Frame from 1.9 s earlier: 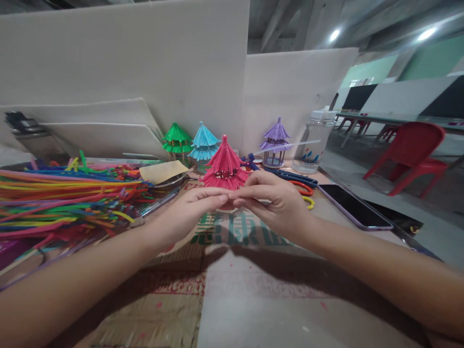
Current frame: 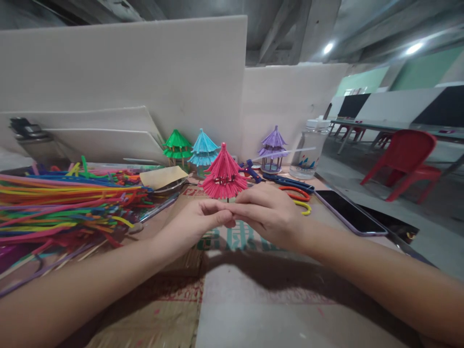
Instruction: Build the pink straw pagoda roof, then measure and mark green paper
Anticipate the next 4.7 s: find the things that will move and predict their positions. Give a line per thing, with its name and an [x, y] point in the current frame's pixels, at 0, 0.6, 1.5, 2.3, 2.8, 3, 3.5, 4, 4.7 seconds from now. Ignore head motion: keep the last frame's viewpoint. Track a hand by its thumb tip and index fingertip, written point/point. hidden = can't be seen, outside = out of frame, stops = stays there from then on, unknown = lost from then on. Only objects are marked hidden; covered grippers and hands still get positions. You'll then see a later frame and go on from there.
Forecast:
left hand: [235, 213]/[235, 221] [227, 199]/[222, 217] [235, 207]/[230, 206] [205, 172]/[205, 166] [219, 165]/[215, 168] [215, 168]/[214, 171] [198, 157]/[195, 169] [206, 170]/[207, 170] [194, 160]/[195, 164]
right hand: [236, 214]/[226, 212] [241, 205]/[229, 198] [238, 211]/[239, 218] [268, 169]/[263, 175] [234, 216]/[228, 218] [221, 243]/[222, 247] [224, 232]/[225, 234] stops

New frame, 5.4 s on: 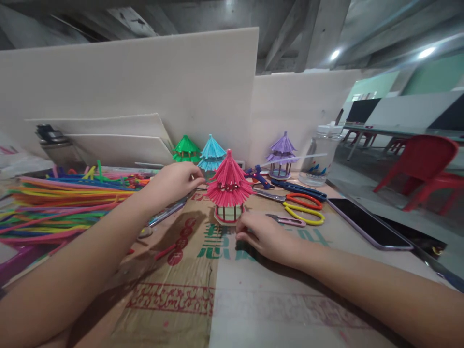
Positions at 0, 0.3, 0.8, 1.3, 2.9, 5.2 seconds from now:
pink straw pagoda: [229, 188] [229, 188] [231, 187] [242, 188] [258, 204] [239, 192]
left hand: [204, 179]/[199, 184] [202, 204]/[196, 209] [223, 217]/[226, 206] unknown
right hand: [237, 234]/[241, 237] [267, 187]/[283, 197] [303, 158]/[303, 163] [252, 213]/[248, 213] [271, 193]/[277, 202] [251, 213]/[246, 215]

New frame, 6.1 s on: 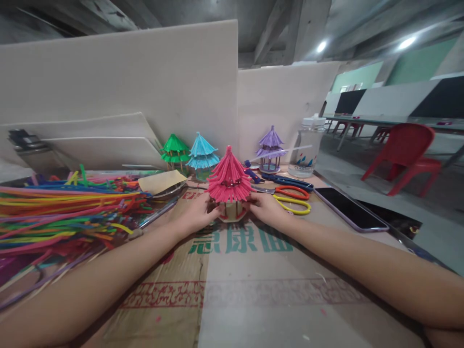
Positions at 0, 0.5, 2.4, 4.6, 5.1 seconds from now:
right hand: [244, 205]/[240, 206] [243, 206]/[240, 206] [248, 184]/[249, 187] [252, 175]/[255, 182] [254, 171]/[262, 180]

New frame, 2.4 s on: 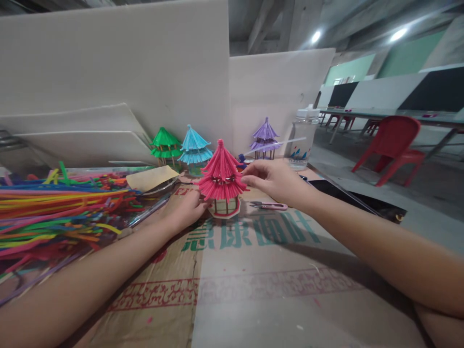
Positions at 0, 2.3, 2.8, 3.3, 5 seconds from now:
pink straw pagoda: [223, 180] [216, 180] [219, 185] [216, 178] [56, 98]
right hand: [241, 179]/[243, 181] [245, 168]/[249, 176] [248, 165]/[256, 174] [240, 200]/[238, 202] [239, 201]/[239, 203]

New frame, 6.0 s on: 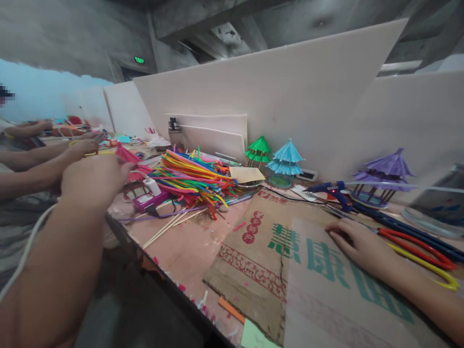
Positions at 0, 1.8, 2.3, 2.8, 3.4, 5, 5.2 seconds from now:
bundle of colorful pipe cleaners: [194, 179] [196, 176] [203, 167] [209, 169] stops
printed brown cardboard sheet: [284, 256] [284, 256] [284, 256] [284, 256] [284, 256] [283, 224] [280, 238]
left hand: [142, 160]/[133, 165] [186, 191]/[198, 180] [213, 172]/[213, 159] [254, 208]/[254, 212] [239, 222]/[241, 225] unknown
right hand: [329, 231]/[327, 233] [319, 231]/[318, 234] unknown

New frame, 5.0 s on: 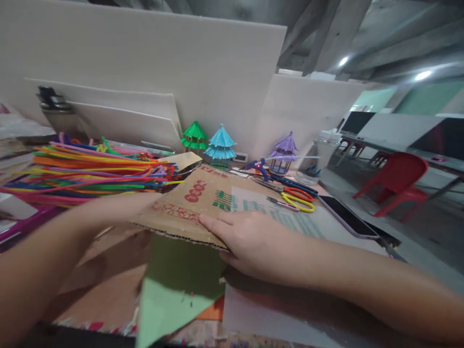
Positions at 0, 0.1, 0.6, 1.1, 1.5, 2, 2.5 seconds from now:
printed brown cardboard sheet: [221, 205] [221, 218] [196, 231] stops
right hand: [219, 247]/[201, 222] [217, 257]/[200, 239] [253, 230]/[247, 226] unknown

